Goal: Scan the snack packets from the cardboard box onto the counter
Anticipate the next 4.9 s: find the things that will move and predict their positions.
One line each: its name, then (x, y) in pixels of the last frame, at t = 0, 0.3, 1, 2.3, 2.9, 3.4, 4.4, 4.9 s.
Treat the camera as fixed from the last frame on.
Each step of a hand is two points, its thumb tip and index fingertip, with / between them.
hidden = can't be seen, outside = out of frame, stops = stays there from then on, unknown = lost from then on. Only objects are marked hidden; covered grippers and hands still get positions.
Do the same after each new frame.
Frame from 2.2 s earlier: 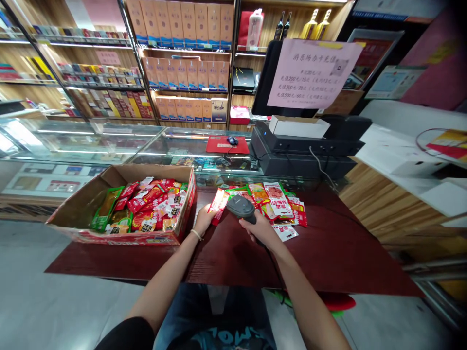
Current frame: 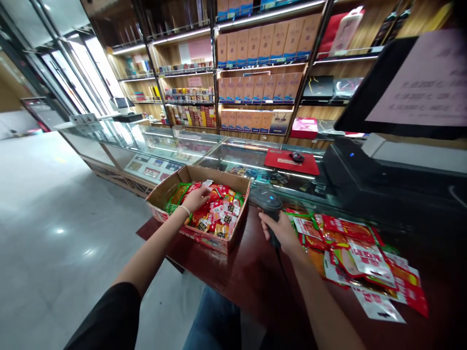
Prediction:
black handheld barcode scanner: (266, 202) (265, 200) (278, 198) (418, 210) outside outside (265, 206) (262, 209)
red snack packet: hidden (211, 196) (227, 184) (308, 201) (373, 251) (351, 245) stops
left hand: (210, 198)/(212, 194) (210, 205)/(211, 194) (229, 191)/(228, 186) (296, 203)/(300, 199) (356, 257)/(364, 252) (322, 218)/(326, 212) (208, 207)/(213, 195) (214, 199)/(213, 196)
right hand: (260, 214)/(261, 215) (258, 211)/(259, 213) (271, 211)/(277, 217) (397, 218)/(400, 223) outside (440, 228)/(430, 228) (258, 219)/(264, 223) (254, 224)/(260, 225)

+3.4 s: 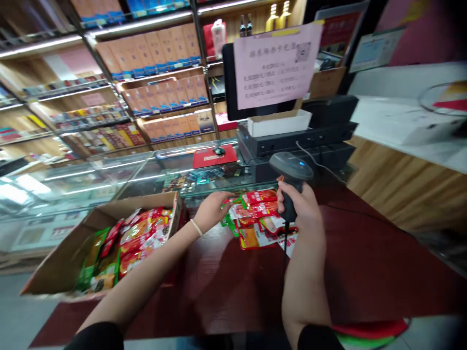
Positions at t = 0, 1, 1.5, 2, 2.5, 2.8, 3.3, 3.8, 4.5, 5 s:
black handheld barcode scanner: (291, 169) (173, 222) (170, 227) (199, 224) (227, 231) (258, 224) (297, 221) (287, 217) (202, 227) (153, 236)
orange and red snack packet: hidden hidden (135, 226) (148, 221) (192, 219) (210, 214) (241, 216) (240, 212) (238, 213) (236, 213)
left hand: (232, 204)/(235, 197) (139, 245)/(143, 227) (136, 235)/(137, 231) (147, 228)/(151, 218) (189, 230)/(188, 222) (206, 224)/(206, 219) (232, 216)/(240, 214) (231, 210)/(238, 203) (143, 231)/(145, 223) (133, 253)/(138, 243)
right hand: (279, 183)/(280, 183) (167, 241)/(179, 239) (163, 249)/(176, 243) (194, 243)/(205, 234) (220, 249)/(228, 239) (250, 241)/(257, 240) (288, 235)/(294, 238) (278, 232)/(283, 233) (193, 246)/(207, 248) (146, 256)/(160, 252)

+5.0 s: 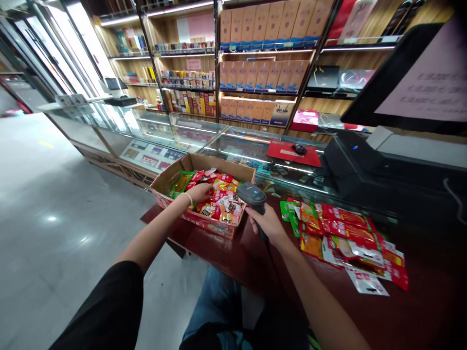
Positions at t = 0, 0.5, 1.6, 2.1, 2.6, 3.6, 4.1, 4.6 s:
black handheld barcode scanner: (252, 195) (246, 195) (345, 233) (332, 245) (317, 245) (447, 296) (442, 291) (361, 240)
red snack packet: hidden (216, 190) (278, 208) (269, 209) (269, 211) (355, 222) (355, 218) (351, 232)
left hand: (210, 199)/(213, 194) (214, 194)/(213, 191) (283, 201)/(300, 207) (286, 219)/(281, 215) (285, 219)/(278, 215) (367, 223)/(370, 221) (356, 227)/(366, 224) (297, 199)/(302, 193)
right hand: (246, 208)/(251, 210) (241, 207)/(245, 209) (333, 241)/(330, 242) (323, 254)/(327, 260) (312, 255)/(313, 247) (428, 300)/(424, 306) (422, 294)/(417, 301) (348, 249)/(348, 257)

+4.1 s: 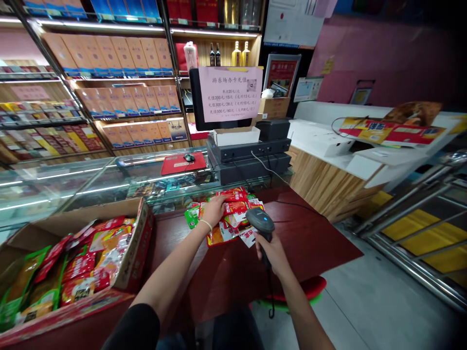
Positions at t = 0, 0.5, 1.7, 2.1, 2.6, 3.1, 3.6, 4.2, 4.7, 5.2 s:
black handheld barcode scanner: (260, 222) (213, 221) (137, 237) (141, 236) (164, 230) (210, 223) (210, 228) (209, 236) (210, 242) (233, 231)
red snack packet: (233, 196) (232, 208) stops
red snack packet: hidden hidden (105, 230) (101, 234) (105, 222) (180, 232) (172, 243) (185, 233) (181, 229) (187, 217)
left hand: (226, 205)/(230, 200) (162, 215)/(166, 207) (76, 275)/(99, 253) (80, 256)/(73, 255) (70, 222)/(79, 221) (169, 219)/(178, 224) (165, 232)/(173, 230) (172, 230)/(172, 230) (167, 231)/(167, 232) (183, 222)/(180, 220)
right hand: (253, 232)/(258, 236) (206, 235)/(214, 238) (128, 256)/(144, 255) (132, 256)/(148, 254) (156, 249)/(169, 251) (202, 237)/(208, 238) (203, 243)/(212, 246) (204, 251)/(212, 251) (208, 256)/(212, 247) (227, 244)/(233, 240)

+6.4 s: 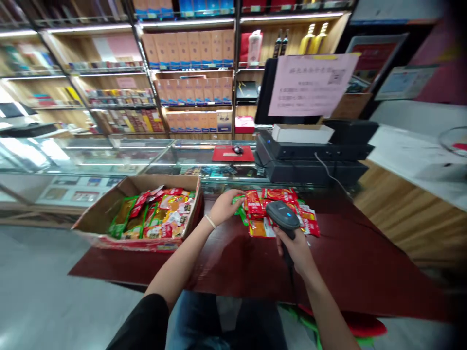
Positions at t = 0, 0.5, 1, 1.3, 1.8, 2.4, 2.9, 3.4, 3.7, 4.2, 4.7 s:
black handheld barcode scanner: (282, 217) (204, 195) (168, 197) (168, 198) (191, 195) (244, 206) (258, 207) (325, 217) (325, 219) (313, 215) (287, 207)
green snack packet: (123, 216) (124, 210) (125, 205) (130, 204) (148, 190) (210, 193) (220, 194) (261, 197) (262, 202) (258, 205) (256, 205)
left hand: (243, 200)/(246, 196) (144, 198)/(145, 195) (131, 214)/(122, 208) (132, 213)/(124, 209) (146, 194)/(144, 194) (205, 194)/(203, 197) (216, 194)/(213, 196) (257, 195)/(252, 193) (256, 203)/(252, 194) (253, 207)/(251, 193) (235, 190)/(237, 184)
right hand: (273, 227)/(278, 232) (198, 210)/(204, 213) (161, 211)/(171, 210) (162, 211)/(172, 211) (187, 207)/(194, 209) (239, 217)/(245, 208) (253, 219)/(256, 213) (314, 227)/(317, 232) (316, 229)/(319, 234) (304, 225)/(307, 230) (275, 218)/(278, 225)

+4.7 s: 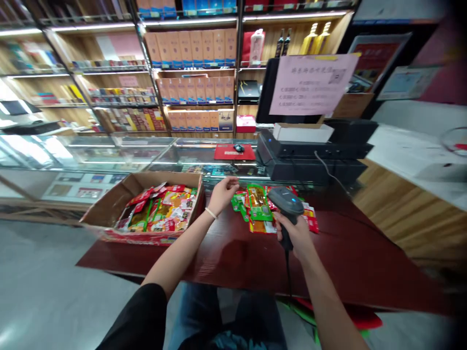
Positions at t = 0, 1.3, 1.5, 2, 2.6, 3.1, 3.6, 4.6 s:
black handheld barcode scanner: (286, 202) (178, 190) (182, 188) (203, 189) (264, 205) (342, 230) (336, 229) (203, 191)
red snack packet: hidden (145, 191) (129, 179) (149, 179) (211, 184) (279, 231) (285, 231) (258, 230)
red snack packet: hidden hidden (142, 201) (142, 201) (142, 201) (142, 201) (142, 201) (156, 195)
left hand: (236, 187)/(238, 180) (147, 196)/(146, 191) (130, 180)/(131, 180) (148, 179)/(148, 181) (212, 190)/(209, 185) (280, 241)/(281, 242) (278, 241)/(285, 236) (154, 197)/(154, 190)
right hand: (275, 213)/(278, 219) (172, 201)/(181, 203) (175, 201)/(184, 204) (197, 203)/(205, 197) (256, 216)/(261, 220) (328, 239)/(330, 246) (324, 238)/(326, 241) (197, 202)/(204, 207)

